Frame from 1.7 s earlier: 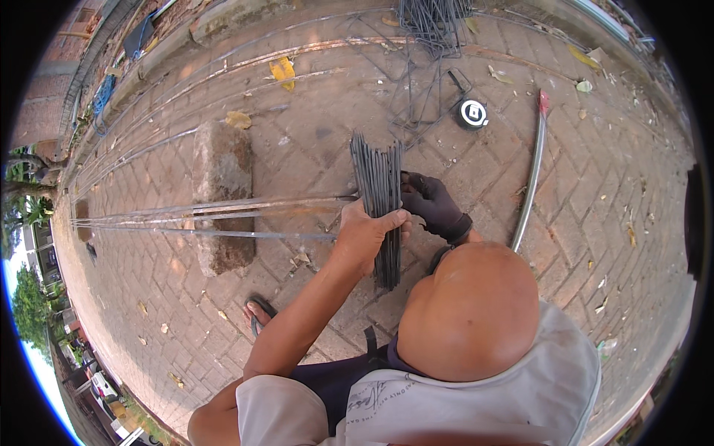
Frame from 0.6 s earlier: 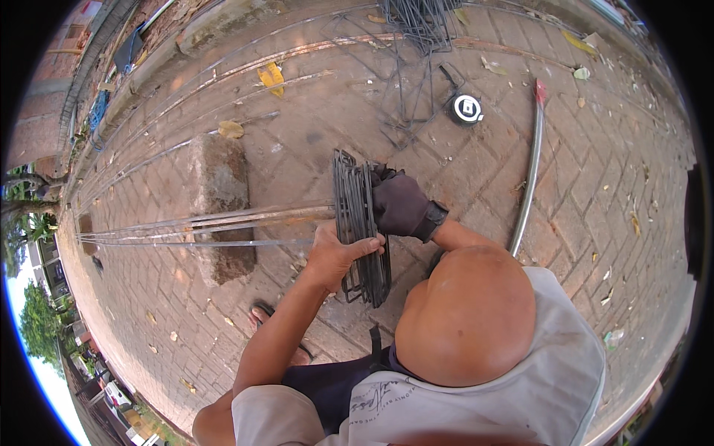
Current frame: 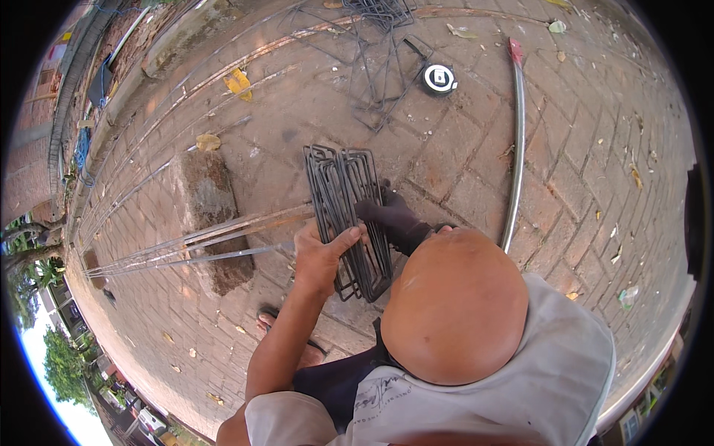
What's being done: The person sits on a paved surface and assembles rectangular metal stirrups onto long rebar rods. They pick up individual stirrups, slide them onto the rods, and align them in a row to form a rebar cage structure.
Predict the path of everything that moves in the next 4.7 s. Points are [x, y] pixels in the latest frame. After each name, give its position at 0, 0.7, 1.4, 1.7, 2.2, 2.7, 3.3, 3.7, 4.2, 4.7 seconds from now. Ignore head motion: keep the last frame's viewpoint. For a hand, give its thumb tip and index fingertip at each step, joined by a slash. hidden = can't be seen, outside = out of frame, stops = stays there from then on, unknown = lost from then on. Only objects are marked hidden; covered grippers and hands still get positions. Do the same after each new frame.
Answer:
small bundle of rectangular metal stirrups: [330, 221] [332, 207] [335, 209] [331, 211] [334, 219] [333, 209] [331, 206] [328, 206] [331, 216] [329, 219]
large bundle of rectangular metal stirrups: [364, 223] [362, 217] [373, 216] [359, 209] [384, 189] [422, 159] [442, 174] [439, 168] stops
left hand: [360, 229]/[357, 221] [339, 231]/[336, 228] [334, 229]/[324, 223] [334, 225]/[316, 218] [326, 228]/[302, 208] [329, 223]/[304, 214] [319, 212]/[296, 202] [322, 213]/[300, 207] [327, 224]/[305, 216] [327, 233]/[303, 229]
right hand: [354, 209]/[356, 202] [352, 214]/[347, 207] [354, 213]/[350, 205] [344, 204]/[341, 200] [380, 175]/[385, 189] [421, 146]/[427, 144] [443, 164]/[449, 150] [347, 229]/[330, 182] [336, 225]/[336, 202] [333, 227]/[337, 206]

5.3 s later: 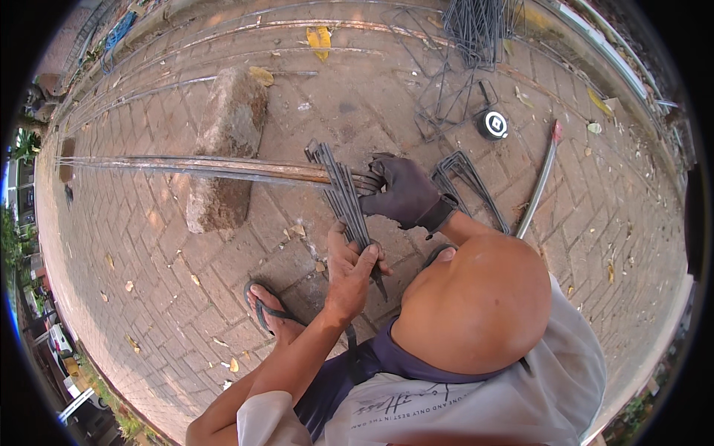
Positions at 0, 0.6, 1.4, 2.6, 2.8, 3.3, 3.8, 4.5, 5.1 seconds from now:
small bundle of rectangular metal stirrups: [348, 210] [225, 160] [162, 164] [148, 161] stops
large bundle of rectangular metal stirrups: [471, 195] [471, 195] [471, 195] [470, 195] [468, 195] [464, 203] [398, 159] [389, 191] [379, 190]
bundle of long rebar rods: [223, 167] [215, 167] [191, 163] [222, 163] [222, 163] [222, 163] [222, 163] [218, 163] [199, 165]
left hand: [372, 244]/[357, 227] [208, 164]/[212, 165] [144, 169]/[148, 172] [236, 167]/[231, 155] [362, 262]/[362, 255] [362, 243]/[360, 240] [349, 201]/[349, 191] [358, 138]/[384, 135] [355, 148]/[368, 147]
right hand: [363, 201]/[376, 189] [367, 197]/[384, 186] [380, 194]/[390, 173] [467, 221]/[466, 216] [466, 221]/[469, 211] [459, 218]/[460, 214] [405, 188]/[403, 180] [411, 204]/[398, 195] [386, 205]/[388, 199]

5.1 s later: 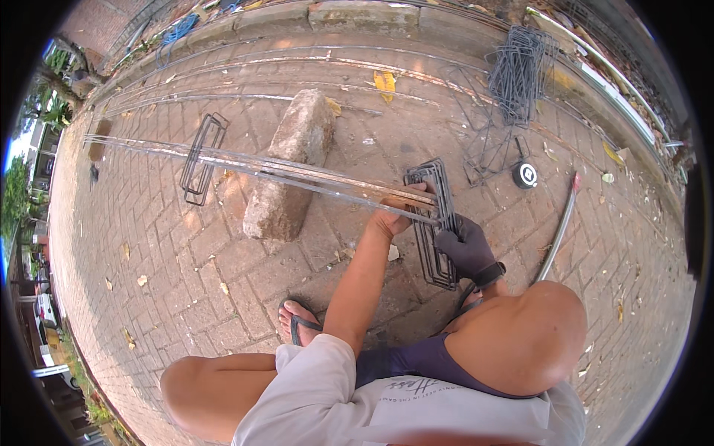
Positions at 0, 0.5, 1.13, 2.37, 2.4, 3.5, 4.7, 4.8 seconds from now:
large bundle of rectangular metal stirrups: [433, 223] [400, 234] [337, 224] [262, 199] [256, 198] [233, 163] stops
bundle of long rebar rods: [273, 169] [266, 167] [265, 169] [223, 160] [222, 160] [235, 160] [247, 162] [247, 162]
left hand: [414, 185]/[424, 185] [388, 197]/[400, 194] [345, 214]/[350, 213] [268, 187]/[268, 196] [262, 183]/[261, 192] [198, 141]/[197, 141] [211, 186]/[214, 195] [227, 193]/[229, 203]
right hand: [439, 236]/[439, 232] [395, 240]/[397, 238] [322, 232]/[326, 230] [386, 213]/[406, 204] [385, 210]/[407, 202] [388, 210]/[411, 198] [384, 91]/[392, 93] [386, 89]/[394, 91]

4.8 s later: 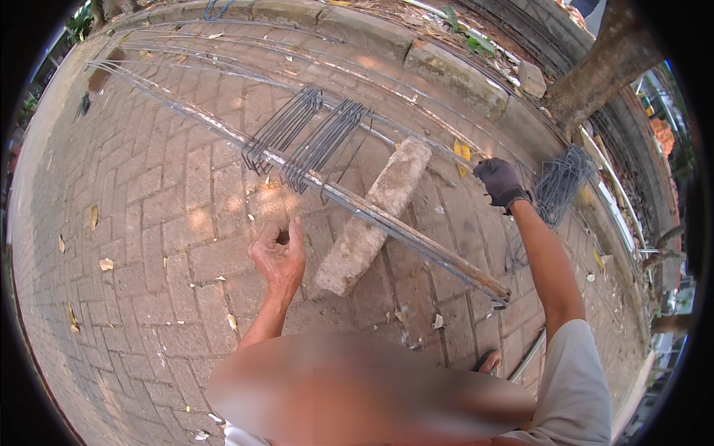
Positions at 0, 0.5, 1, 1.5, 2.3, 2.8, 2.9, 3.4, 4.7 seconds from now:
bundle of long rebar rods: [320, 187] [320, 187] [308, 215] [273, 217] [271, 229] stops
single long rebar rod: [340, 113] [342, 107] [341, 113] [303, 132] [306, 137] [302, 142] [311, 144] [395, 184] [395, 184]
few loose metal stirrups: [517, 245] [517, 245] [517, 245] [517, 245] [517, 245] [517, 245] [517, 245] [517, 245] [557, 195]
left hand: [292, 219]/[289, 231] [328, 209]/[331, 210] [325, 211]/[328, 211] [310, 232]/[314, 242] [248, 111]/[237, 101] [259, 117]/[245, 115] [259, 116]/[243, 115] [318, 109]/[307, 86] [557, 314]/[553, 308]
right hand: [478, 169]/[479, 172] [476, 172]/[480, 173] [480, 190]/[482, 189] [468, 222]/[472, 224] [471, 249]/[471, 251] [476, 253]/[480, 254] [474, 255]/[478, 255] [582, 239]/[583, 238] [566, 195]/[560, 197]

